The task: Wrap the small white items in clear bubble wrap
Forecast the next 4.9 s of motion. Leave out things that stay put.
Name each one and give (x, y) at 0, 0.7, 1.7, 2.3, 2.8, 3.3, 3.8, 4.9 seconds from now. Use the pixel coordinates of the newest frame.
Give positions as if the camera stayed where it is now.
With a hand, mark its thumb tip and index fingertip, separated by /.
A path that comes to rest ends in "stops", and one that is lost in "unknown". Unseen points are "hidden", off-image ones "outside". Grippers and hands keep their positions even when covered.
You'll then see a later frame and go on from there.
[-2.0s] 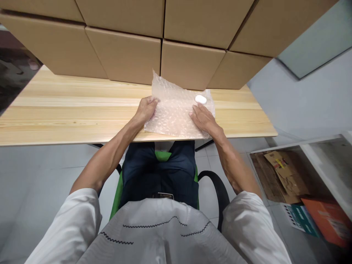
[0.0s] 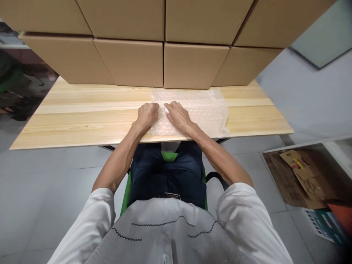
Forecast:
small white oval case: (167, 109) (175, 110) stops
left hand: (154, 110)/(158, 110) (155, 109)/(157, 112) (167, 101)/(163, 93) (165, 100)/(159, 91) (163, 99)/(157, 91) (167, 104)/(162, 94) (174, 124)/(166, 104) (174, 125)/(165, 107)
right hand: (165, 112)/(160, 105) (205, 111)/(208, 104) (202, 100)/(206, 93) (207, 98)/(213, 93) (209, 98)/(217, 93) (192, 104)/(195, 96) (193, 114)/(195, 104) (215, 113)/(212, 109)

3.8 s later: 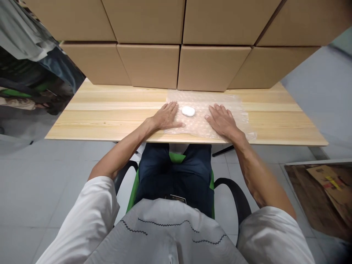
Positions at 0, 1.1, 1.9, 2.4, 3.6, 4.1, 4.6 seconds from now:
clear bubble wrap sheet: (203, 116) (203, 116) (203, 116) (206, 113) (214, 114) (216, 115) (217, 118)
small white oval case: (188, 111) (188, 111) (187, 111) (190, 113) (193, 129) stops
left hand: (185, 125)/(178, 105) (185, 127)/(177, 107) (184, 125)/(175, 107) (177, 136)/(176, 118) (186, 127)/(189, 128) (193, 125)/(190, 127) (193, 125)/(192, 126)
right hand: (206, 116)/(209, 106) (230, 117)/(226, 112) (190, 120)/(186, 109) (192, 119)/(187, 109) (194, 130)/(187, 126) (199, 128)/(196, 124) (194, 136)/(189, 128)

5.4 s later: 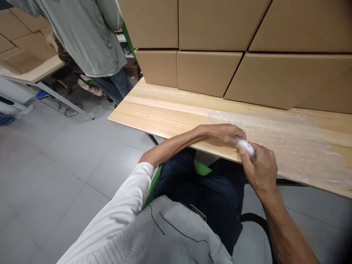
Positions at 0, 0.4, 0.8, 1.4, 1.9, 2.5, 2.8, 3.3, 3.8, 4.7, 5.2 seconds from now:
clear bubble wrap sheet: (275, 145) (278, 138) (282, 136) (277, 136) (273, 134) (263, 133) (261, 133) (258, 131) (255, 131) (259, 130) (259, 131)
small white oval case: (246, 148) (250, 147) (253, 146) (249, 143) (251, 145) (264, 151) (258, 147) (254, 145) (255, 146) (256, 146) (257, 144)
left hand: (237, 147)/(242, 148) (244, 145)/(237, 144) (247, 143)/(240, 138) (220, 124)/(220, 124) (234, 136)/(242, 126) (252, 149)/(239, 147) (249, 144)/(238, 141) (236, 132)/(233, 128) (225, 124)/(222, 123) (247, 150)/(256, 140) (248, 141)/(247, 137)
right hand: (241, 151)/(242, 141) (256, 148)/(253, 138) (258, 151)/(254, 140) (248, 150)/(250, 141) (250, 150)/(251, 141) (266, 155)/(261, 146) (271, 152)/(261, 143) (269, 152)/(259, 145) (271, 155)/(263, 153) (262, 155)/(258, 146) (267, 153)/(260, 146)

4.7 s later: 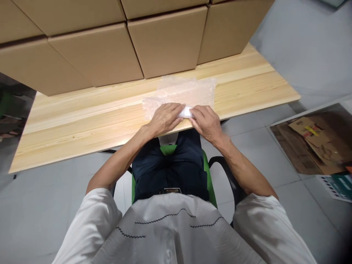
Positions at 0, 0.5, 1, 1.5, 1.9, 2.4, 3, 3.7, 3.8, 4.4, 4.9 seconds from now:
clear bubble wrap sheet: (181, 98) (182, 100) (177, 103) (176, 103) (177, 102) (180, 103) (177, 100) (178, 102) (178, 101) (174, 100) (178, 99)
small white oval case: (186, 112) (186, 110) (185, 108) (183, 106) (184, 108) (185, 109) (181, 109) (180, 104) (180, 101) stops
left hand: (182, 119)/(185, 108) (178, 112)/(177, 108) (171, 107)/(165, 109) (162, 105)/(162, 103) (184, 119)/(181, 97) (181, 117)/(178, 100) (180, 118)/(177, 99) (170, 106)/(165, 108) (170, 102)/(164, 106) (159, 97)/(156, 98) (175, 98)/(174, 84)
right hand: (192, 117)/(188, 112) (194, 114)/(189, 110) (197, 106)/(192, 107) (194, 101)/(193, 104) (190, 102)/(190, 103) (197, 100)/(198, 102) (187, 115)/(181, 108) (189, 105)/(191, 108) (189, 101)/(196, 106) (192, 90)/(198, 95) (190, 93)/(195, 100)

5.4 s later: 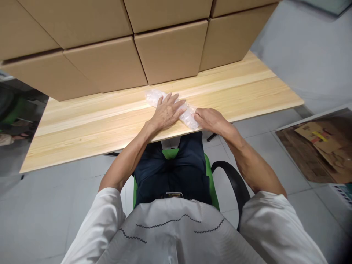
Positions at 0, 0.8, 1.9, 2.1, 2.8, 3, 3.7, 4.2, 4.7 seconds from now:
clear bubble wrap sheet: (179, 109) (173, 105) (176, 107) (175, 107) (178, 108) (178, 106) (174, 106) (177, 104) (179, 112)
small white oval case: hidden hidden (176, 106) (176, 106) (177, 104) (176, 101) (173, 97) (177, 95) hidden
left hand: (184, 110)/(185, 101) (183, 112)/(181, 96) (166, 110)/(169, 97) (166, 107)/(169, 96) (168, 104)/(172, 103) (170, 104)/(170, 105) (171, 99)/(171, 100) (172, 97)/(172, 101) (168, 106)/(164, 89)
right hand: (194, 115)/(196, 120) (182, 111)/(179, 112) (181, 109)/(177, 105) (181, 110)/(178, 104) (179, 109)/(178, 96) (177, 108)/(180, 90) (171, 104)/(174, 88) (177, 98)/(176, 94) (172, 111)/(167, 107)

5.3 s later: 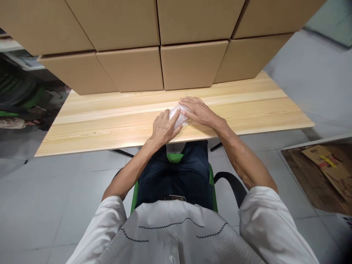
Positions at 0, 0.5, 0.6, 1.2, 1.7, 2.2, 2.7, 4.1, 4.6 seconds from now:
clear bubble wrap sheet: (179, 114) (177, 112) (176, 113) (179, 112) (182, 108) (182, 108) (180, 112) (180, 106) (179, 103)
right hand: (179, 113)/(175, 104) (179, 112)/(172, 104) (179, 113)/(172, 104) (181, 107)/(178, 101) (192, 97)/(195, 87) (172, 110)/(164, 107) (181, 104)/(175, 103) (182, 131)/(180, 119) (180, 128)/(178, 117)

